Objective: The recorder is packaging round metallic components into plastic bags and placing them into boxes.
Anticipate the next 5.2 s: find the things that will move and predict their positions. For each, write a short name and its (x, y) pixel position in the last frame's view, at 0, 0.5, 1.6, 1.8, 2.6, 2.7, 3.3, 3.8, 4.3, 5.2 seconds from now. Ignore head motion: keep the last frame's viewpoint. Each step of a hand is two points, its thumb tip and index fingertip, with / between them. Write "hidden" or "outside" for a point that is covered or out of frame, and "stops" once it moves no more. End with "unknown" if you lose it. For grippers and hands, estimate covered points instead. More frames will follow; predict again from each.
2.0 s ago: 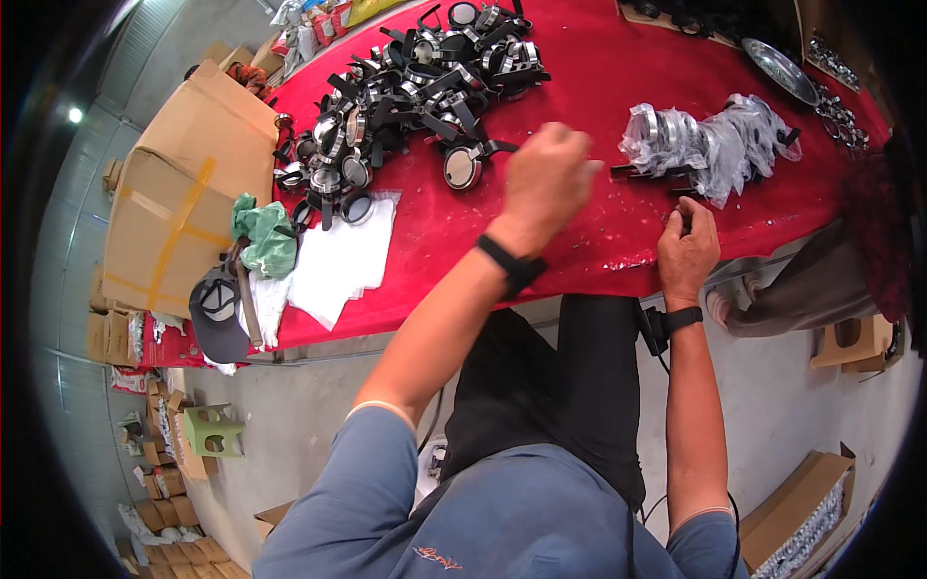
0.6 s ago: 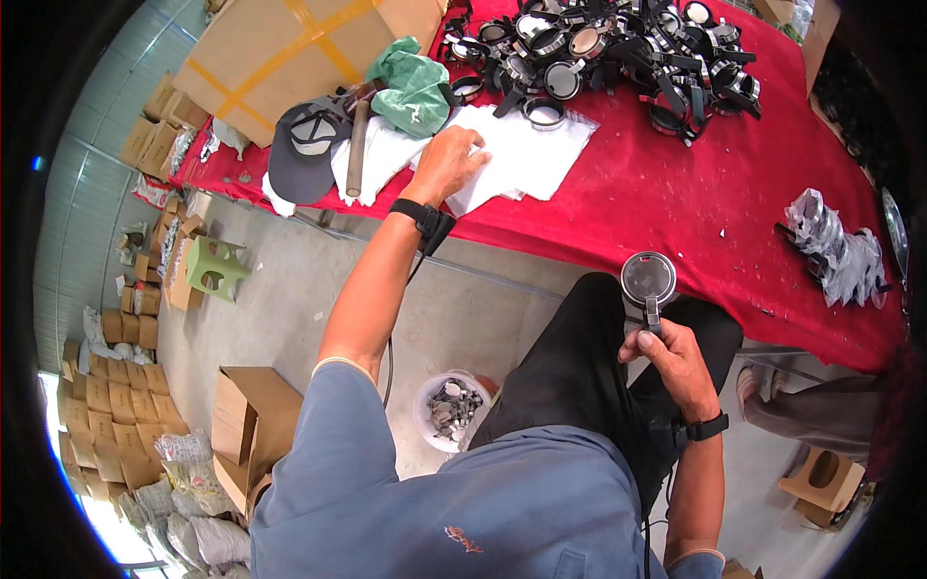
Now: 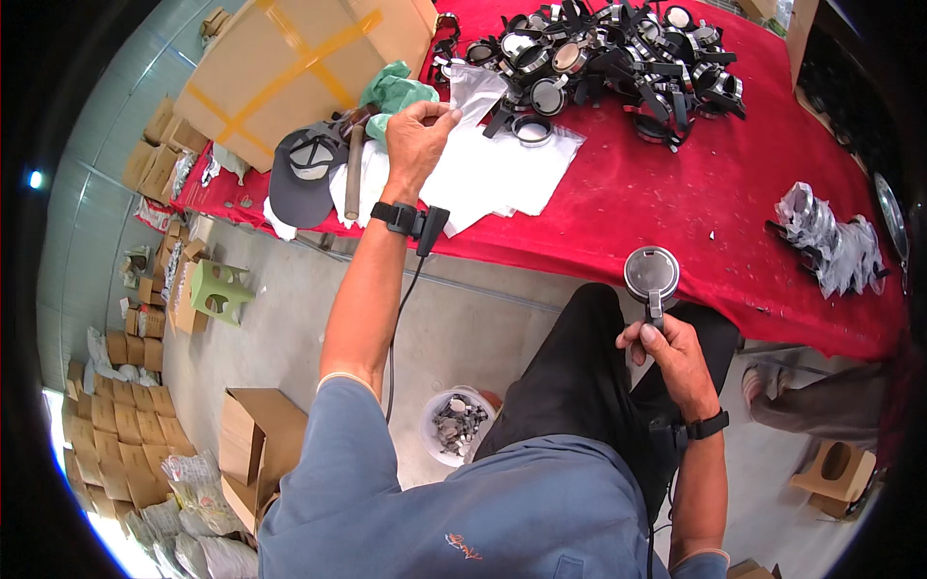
round metal lid with black handle: (652, 275) (680, 244) (766, 215) (768, 236) (749, 235) (744, 233) (755, 302) (693, 285) (703, 267) (781, 180)
clear plastic bag: (472, 93) (522, 97) (676, 242) (672, 246) (684, 268) (694, 260) (704, 273) (692, 277) (707, 278) (780, 194)
left hand: (457, 112)/(451, 110) (478, 82)/(487, 87) (630, 251)/(637, 237) (637, 239)/(639, 228) (654, 273)/(636, 240) (664, 283)/(660, 252) (680, 257)/(668, 258) (694, 302)/(679, 299) (696, 329)/(692, 318) (761, 209)/(755, 201)
right hand: (644, 326)/(628, 339) (661, 295)/(645, 305) (720, 239)/(720, 228) (744, 249)/(724, 238) (692, 264)/(696, 267) (682, 266)/(688, 265) (735, 358)/(717, 358) (667, 333)/(674, 339) (669, 302)/(672, 301) (726, 304)/(739, 290)

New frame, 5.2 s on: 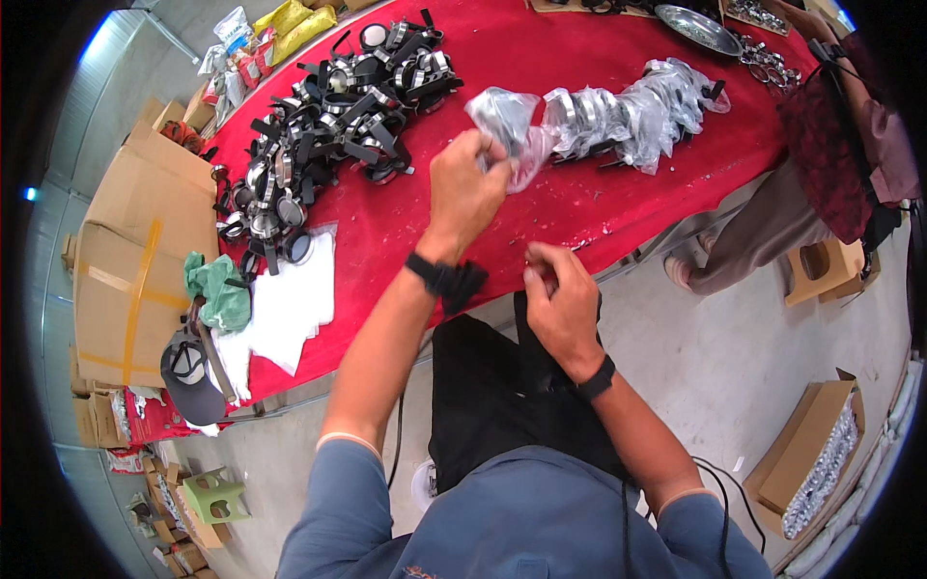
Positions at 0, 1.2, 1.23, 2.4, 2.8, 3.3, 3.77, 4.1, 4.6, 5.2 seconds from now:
round metal lid with black handle: (500, 120) (546, 123) stops
clear plastic bag: (510, 133) (546, 123) stops
round metal lid with black handle: (384, 168) (380, 149) (376, 147) (408, 279) (422, 268) (425, 276) (424, 283) (424, 286) (431, 279) (456, 215)
clear plastic bag: hidden hidden hidden hidden (273, 334) (273, 319) (267, 295) (245, 277) (206, 252) (380, 261)
left hand: (509, 159)/(495, 159) (364, 161)/(361, 140) (362, 155)/(356, 140) (429, 340)/(418, 329) (292, 341)/(284, 337) (254, 320)/(252, 323) (249, 300)/(250, 298) (236, 290)/(232, 286) (199, 269)/(194, 269) (377, 289)/(373, 280)
right hand: (532, 273)/(535, 251) (539, 303)/(537, 285) (540, 303)/(538, 286) (417, 313)/(403, 312) (430, 345)/(418, 331) (436, 349)/(424, 335) (435, 354)/(425, 339) (435, 355)/(424, 342) (440, 348)/(428, 337) (417, 278)/(432, 249)

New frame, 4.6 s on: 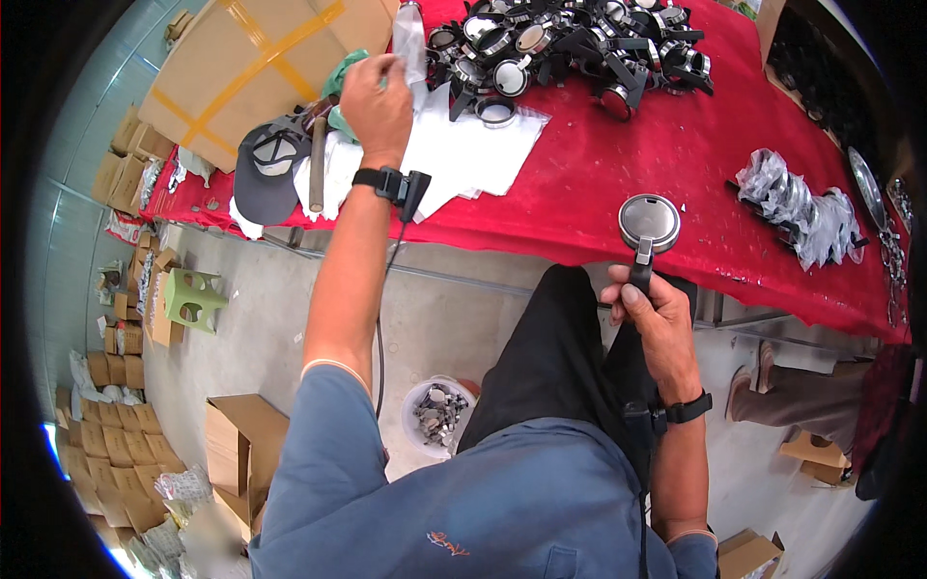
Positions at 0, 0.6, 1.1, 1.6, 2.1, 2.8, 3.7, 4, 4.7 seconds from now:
round metal lid with black handle: (649, 226) (721, 200) (751, 224) (747, 229) (770, 245) (784, 271) (733, 252) (740, 245) (749, 132)
clear plastic bag: (410, 52) (641, 182) (672, 233) (683, 238) (702, 252) (719, 253) (736, 263) (729, 266) (749, 138)
left hand: (394, 60)/(385, 58) (615, 200)/(616, 191) (656, 235)/(642, 222) (653, 228)/(665, 202) (667, 237)/(669, 230) (696, 214)/(694, 208) (706, 300)/(707, 295) (694, 297)/(689, 271) (717, 147)/(723, 147)
right hand: (626, 287)/(611, 271) (670, 218)/(661, 203) (684, 244)/(694, 233) (680, 255)/(691, 254) (711, 265)/(716, 255) (786, 325)/(758, 332) (681, 294)/(686, 290) (673, 297)/(683, 271) (708, 322)/(722, 303)

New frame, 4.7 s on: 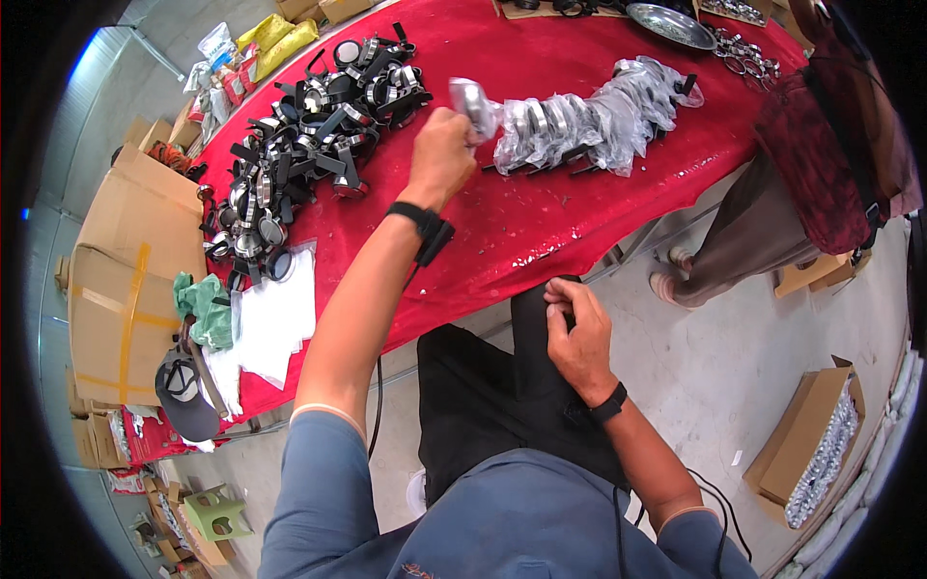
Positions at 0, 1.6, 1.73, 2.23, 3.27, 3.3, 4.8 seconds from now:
round metal lid with black handle: (469, 109) (494, 153) stops
clear plastic bag: (475, 113) (488, 156) stops
round metal lid with black handle: (349, 185) (328, 251) (372, 269) (391, 347) (441, 350) (440, 349) (451, 267)
clear plastic bag: hidden hidden hidden hidden (278, 320) (275, 317) (418, 321)
left hand: (463, 143)/(467, 138) (311, 220)/(331, 248) (335, 245)/(374, 264) (355, 309)/(408, 312) (276, 332)/(270, 329) (274, 330)/(270, 329) (413, 346)/(405, 345)
right hand: (552, 309)/(552, 283) (507, 323)/(507, 305) (490, 304)/(490, 283) (463, 358)/(459, 315) (466, 382)/(460, 363) (465, 382)/(458, 363) (440, 317)/(452, 280)

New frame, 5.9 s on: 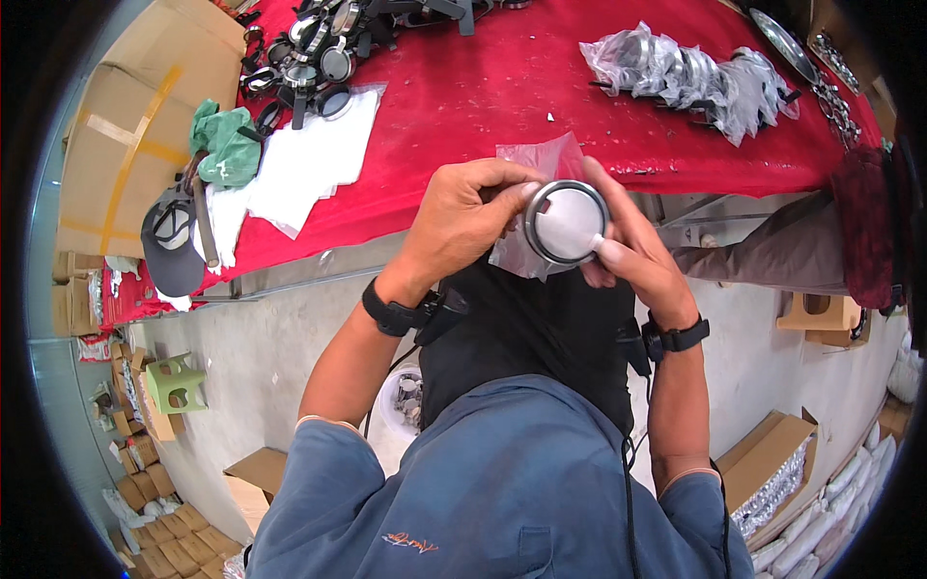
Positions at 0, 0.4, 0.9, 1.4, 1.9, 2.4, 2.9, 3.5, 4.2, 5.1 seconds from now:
round metal lid with black handle: (566, 221) (545, 216) (560, 203) (541, 187) (548, 163) (547, 24) (603, 60) (618, 51) (621, 42) (621, 42)
clear plastic bag: (533, 188) (526, 172) (539, 163) (540, 170) (548, 171) (553, 28) (601, 60) (617, 51) (620, 42) (620, 42)
left hand: (533, 192)/(541, 183) (547, 221)/(551, 217) (561, 218)/(572, 205) (570, 250)/(587, 238) (557, 239)/(535, 202) (557, 60)/(548, 46) (597, 74)/(600, 70) (653, 74)/(601, 39) (454, 103)/(434, 70) (296, 106)/(292, 114)
right hand: (603, 243)/(586, 172) (558, 253)/(583, 165) (538, 259)/(578, 181) (554, 245)/(570, 180) (541, 239)/(543, 168) (692, 145)/(711, 126) (685, 106)/(739, 95) (684, 87)/(736, 84) (706, 112)/(719, 105) (610, 142)/(615, 134)

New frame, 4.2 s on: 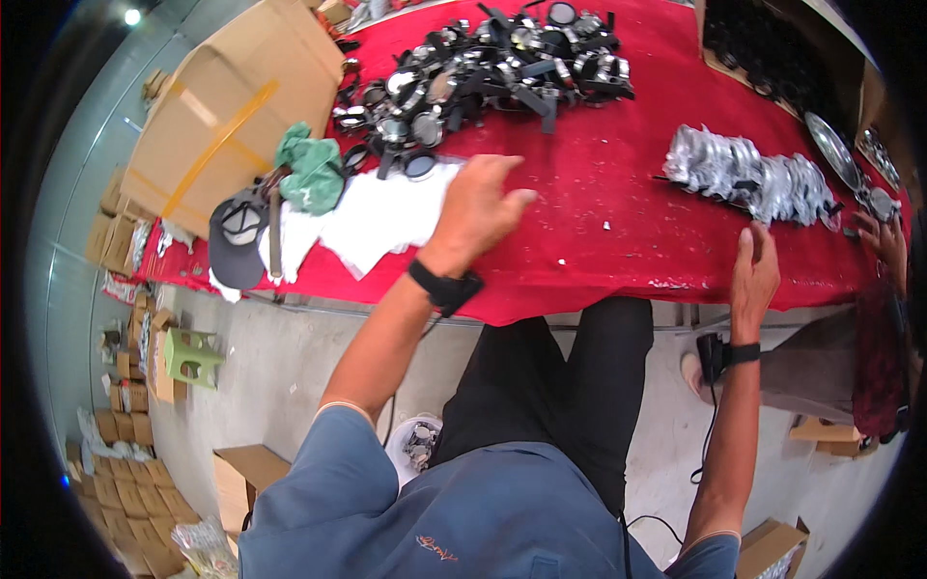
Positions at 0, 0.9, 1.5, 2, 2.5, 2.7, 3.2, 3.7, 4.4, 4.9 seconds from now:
round metal lid with black handle: (391, 130) (379, 125) (386, 85) (546, 167) stops
round metal lid with black handle: hidden (715, 231) (715, 231) (715, 231) (715, 231) (715, 231) (689, 234) (590, 249) (575, 234) (576, 253)
left hand: (528, 195)/(516, 160) (385, 154)/(380, 160) (398, 129)/(391, 136) (515, 207)/(511, 205) (603, 217)/(604, 180) (686, 256)/(714, 204) (663, 248)/(702, 217) (558, 255)/(617, 245) (553, 269)/(556, 227) (566, 295)/(561, 223)
right hand: (746, 229)/(760, 221) (656, 251)/(662, 243) (638, 271)/(646, 264) (611, 323)/(616, 318) (608, 322)/(613, 319) (609, 325)/(613, 321) (609, 328)/(615, 324) (619, 293)/(631, 277) (565, 305)/(571, 291) (562, 319)/(568, 305)

